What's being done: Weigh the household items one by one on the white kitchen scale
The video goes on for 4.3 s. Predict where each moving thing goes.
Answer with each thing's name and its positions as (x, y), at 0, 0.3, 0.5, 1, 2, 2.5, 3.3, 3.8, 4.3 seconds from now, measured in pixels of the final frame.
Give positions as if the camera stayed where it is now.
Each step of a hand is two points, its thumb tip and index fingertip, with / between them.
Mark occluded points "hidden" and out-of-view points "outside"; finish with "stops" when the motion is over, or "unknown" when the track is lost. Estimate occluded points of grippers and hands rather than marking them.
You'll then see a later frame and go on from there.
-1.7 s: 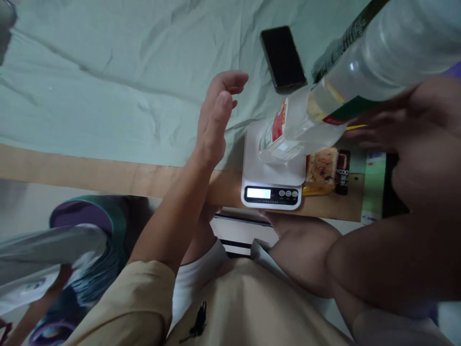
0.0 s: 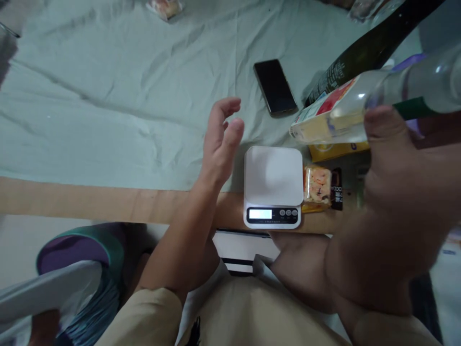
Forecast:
clear plastic bottle with green label: (367, 103) (351, 101) (345, 106) (342, 111) stops
pink cartoon box: hidden (433, 177) (433, 177) outside outside (383, 163) (300, 150) (64, 174) (64, 174)
left hand: (229, 132)/(240, 104) (225, 120)/(239, 104) (221, 118)/(239, 103) (252, 141)/(272, 116) outside unknown
right hand: (360, 118)/(419, 72) (322, 107)/(342, 100) (320, 113)/(340, 101) (429, 146)/outside unknown

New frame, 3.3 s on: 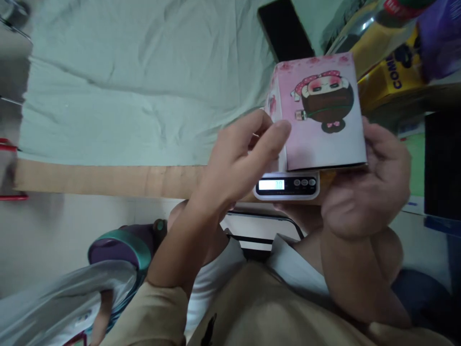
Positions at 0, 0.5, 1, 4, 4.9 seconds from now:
pink cartoon box: (317, 113) (82, 151) stops
left hand: (296, 104)/(267, 148) (277, 108)/(247, 146) (296, 107)/(283, 139) (234, 165)/(245, 145) (336, 165)/(366, 124)
right hand: (363, 187)/(379, 130) (411, 191)/(406, 155) (404, 196)/(408, 164) (301, 222)/(305, 205) (378, 218)/(388, 201)

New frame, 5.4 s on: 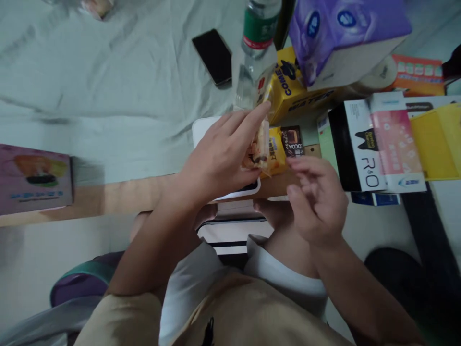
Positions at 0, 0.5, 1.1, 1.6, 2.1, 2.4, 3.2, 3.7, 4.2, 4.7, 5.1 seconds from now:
pastry in clear wrapper: (258, 147) (219, 154) (220, 150) (220, 150) (208, 151) (181, 163) (188, 158) (181, 172) stops
yellow soap packet: (275, 154) (275, 154) (275, 154) (275, 154) (275, 154) (275, 154) (275, 154) (275, 154) (271, 145) (262, 138) (227, 142)
left hand: (250, 163)/(271, 111) (225, 172)/(212, 110) (195, 155)/(195, 146) (203, 154)/(203, 151) (179, 139)/(189, 142) (168, 140)/(154, 133) (193, 149)/(194, 147) (290, 195)/(287, 170) (310, 201)/(303, 169) (262, 173)/(256, 142) unknown
right hand: (287, 186)/(287, 167) (231, 152)/(230, 151) (242, 154)/(240, 156) (236, 153)/(231, 147) (211, 149)/(200, 143) (176, 159)/(167, 153) (277, 145)/(268, 138) (276, 155)/(277, 141) (279, 151)/(279, 146) (269, 143)/(272, 148) (236, 142)/(235, 145)

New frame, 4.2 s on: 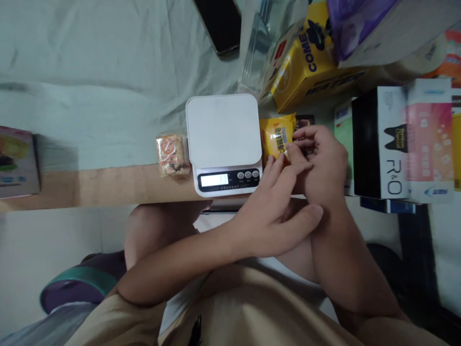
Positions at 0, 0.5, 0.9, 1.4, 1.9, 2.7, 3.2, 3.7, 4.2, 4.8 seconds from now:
yellow soap packet: (279, 137) (272, 128) (227, 129) (220, 135) (224, 134) (168, 131) (115, 151) (143, 161) (147, 161) (146, 158)
left hand: (327, 212)/(318, 169) (273, 175)/(267, 132) unknown
right hand: (288, 145)/(288, 139) (282, 134)/(284, 142) (239, 130)/(238, 134) (273, 128)/(261, 129) (253, 134)/(242, 133) (246, 161)/(223, 140) (213, 168)/(199, 154) (226, 170)/(214, 151) (246, 162)/(225, 150) (231, 154)/(222, 149)

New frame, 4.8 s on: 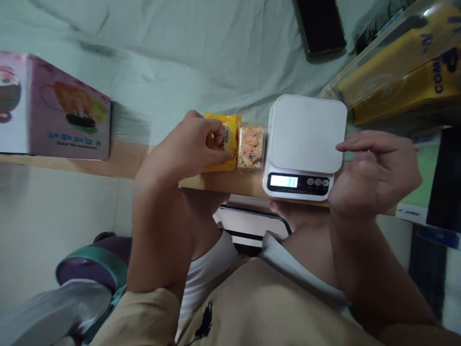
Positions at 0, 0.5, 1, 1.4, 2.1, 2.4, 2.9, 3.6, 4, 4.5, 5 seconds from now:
brown cocoa snack packet: (384, 153) (384, 153) (389, 150) (391, 148) (320, 134) (320, 134) (320, 134) (320, 131) (313, 122) (213, 128) (219, 136)
left hand: (224, 156)/(214, 149) (339, 150)/(301, 154) (444, 188)/(414, 169) (449, 169)/(424, 154) (348, 94)/(335, 121) (295, 99)/(296, 123) (328, 109)/(318, 141) (344, 123)/(330, 153) (301, 130)/(315, 117) (217, 134)/(217, 111) (221, 127)/(219, 110)
right hand: (356, 156)/(335, 148) (460, 157)/(413, 145) unknown

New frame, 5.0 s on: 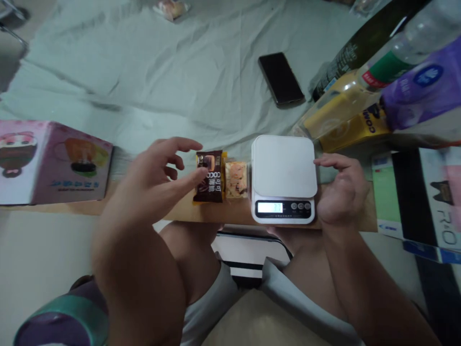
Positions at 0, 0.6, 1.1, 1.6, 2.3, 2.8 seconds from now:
black and white R&O box: (426, 194) (426, 194) (439, 183) (446, 190) (303, 168) (305, 173)
left hand: (210, 169)/(209, 154) (376, 227)/(395, 241) (460, 220)/(419, 198) (450, 229)/(420, 201) (304, 203)/(291, 204) (305, 184)/(289, 192)
right hand: (337, 176)/(317, 167) outside unknown

